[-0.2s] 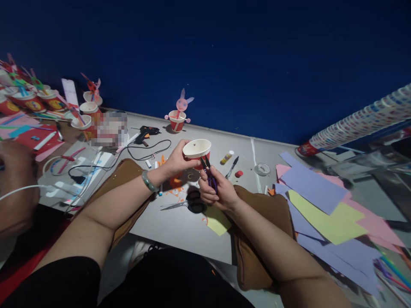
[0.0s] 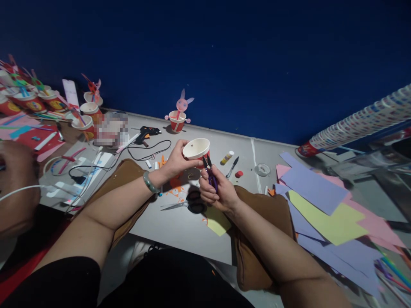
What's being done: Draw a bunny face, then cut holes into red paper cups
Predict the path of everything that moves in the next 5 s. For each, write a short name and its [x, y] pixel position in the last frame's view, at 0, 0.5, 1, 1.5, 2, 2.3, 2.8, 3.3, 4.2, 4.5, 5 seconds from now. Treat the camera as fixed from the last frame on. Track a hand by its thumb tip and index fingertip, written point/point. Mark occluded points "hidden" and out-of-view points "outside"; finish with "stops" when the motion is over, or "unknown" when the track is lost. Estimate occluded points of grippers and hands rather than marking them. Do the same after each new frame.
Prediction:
left hand: [205, 163]/[191, 146] [203, 161]/[191, 147] [204, 163]/[191, 149] [205, 163]/[190, 147] [206, 165]/[197, 143] [206, 166]/[196, 145] [205, 167]/[195, 146] [205, 166]/[196, 145] [199, 154]/[198, 144] [199, 153]/[201, 147] [200, 155]/[202, 150]

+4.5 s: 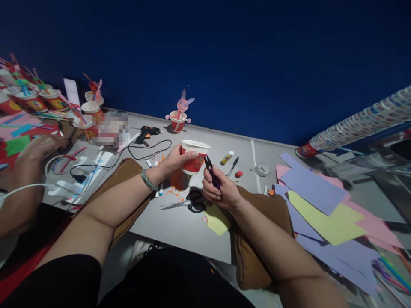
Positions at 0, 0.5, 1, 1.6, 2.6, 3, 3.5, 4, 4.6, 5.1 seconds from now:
left hand: [200, 153]/[201, 147] [201, 155]/[202, 150] [199, 155]/[203, 151] [198, 156]/[203, 152] [198, 154]/[202, 152] [198, 153]/[200, 158] stops

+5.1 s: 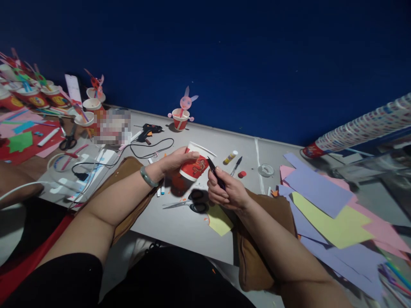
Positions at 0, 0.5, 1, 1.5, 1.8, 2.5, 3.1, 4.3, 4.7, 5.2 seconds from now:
red paper cup: [196, 162] [197, 162] [199, 156] [203, 157] [206, 156] [206, 159] stops
small purple-handled thread snips: [216, 173] [216, 173] [215, 171] [214, 166] [214, 164] [211, 165] [212, 165] [211, 165] [220, 169] [226, 168]
left hand: [201, 154]/[206, 160] [199, 146]/[205, 160] [201, 150]/[203, 145] [203, 157]/[202, 154] [204, 159]/[203, 158] [205, 156]/[203, 160] [206, 156]/[205, 159] [205, 157]/[205, 161] [204, 157]/[204, 159] [210, 167]/[211, 165]
right hand: [214, 165]/[214, 181] [214, 164]/[213, 180] [215, 164]/[213, 180] [212, 167]/[214, 178] [211, 167]/[213, 176] [209, 168]/[209, 175] [211, 168]/[210, 174] [211, 168]/[210, 175] [210, 171]/[214, 171] [213, 167]/[214, 166]

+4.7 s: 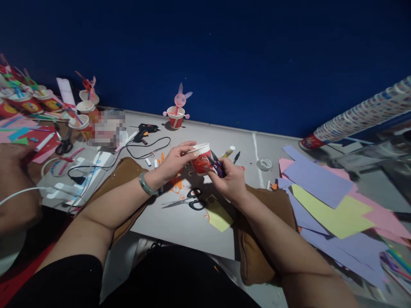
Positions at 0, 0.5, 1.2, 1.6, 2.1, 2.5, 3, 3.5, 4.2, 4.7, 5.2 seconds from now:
red paper cup: [202, 159] [204, 158] [204, 160] [202, 159] [203, 159] [195, 146] [196, 161] [190, 170] [188, 174] stops
small purple-handled thread snips: [216, 165] [223, 163] [221, 163] [220, 163] [221, 163] [228, 159] [221, 162] [209, 163] [206, 167] stops
left hand: [200, 153]/[201, 156] [206, 164]/[207, 161] [206, 165]/[208, 164] [205, 165]/[208, 165] [204, 166]/[208, 166] [196, 152]/[197, 153] [195, 149]/[194, 153] [196, 158]/[192, 159] [195, 163]/[191, 164] [195, 165]/[192, 166] [196, 165]/[193, 167]
right hand: [206, 168]/[211, 167] [209, 163]/[211, 163] [212, 166]/[212, 167] [212, 167]/[214, 169] [211, 167]/[213, 170] [213, 160]/[216, 166] [210, 163]/[217, 168] [207, 167]/[212, 169] [204, 170]/[210, 173] stops

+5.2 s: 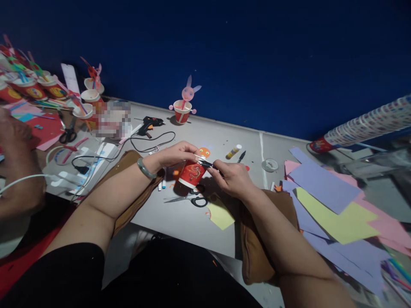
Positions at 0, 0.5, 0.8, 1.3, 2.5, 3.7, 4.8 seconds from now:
red paper cup: [193, 172] [194, 173] [201, 165] [202, 158] [199, 159] [203, 160] [207, 157]
small purple-handled thread snips: [209, 165] [209, 165] [217, 160] [210, 161] [209, 164] [212, 160] [211, 160]
left hand: [202, 161]/[199, 163] [201, 160]/[197, 163] [203, 155]/[198, 156] [204, 151]/[199, 153] [203, 157]/[200, 160] [203, 152]/[201, 154] [207, 151]/[202, 153]

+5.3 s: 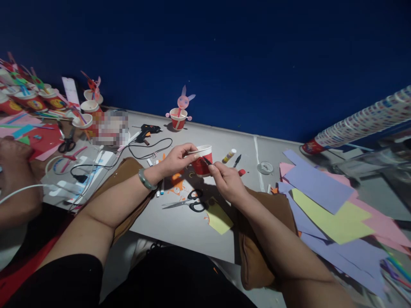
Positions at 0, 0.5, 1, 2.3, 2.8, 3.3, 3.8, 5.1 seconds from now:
red paper cup: [202, 160] [200, 156] [201, 157] [196, 166] [193, 172] [193, 172] [194, 171] [198, 169]
left hand: [201, 155]/[197, 157] [200, 153]/[198, 156] [200, 156]/[198, 157] [198, 154]/[193, 158] [196, 159]/[191, 163] stops

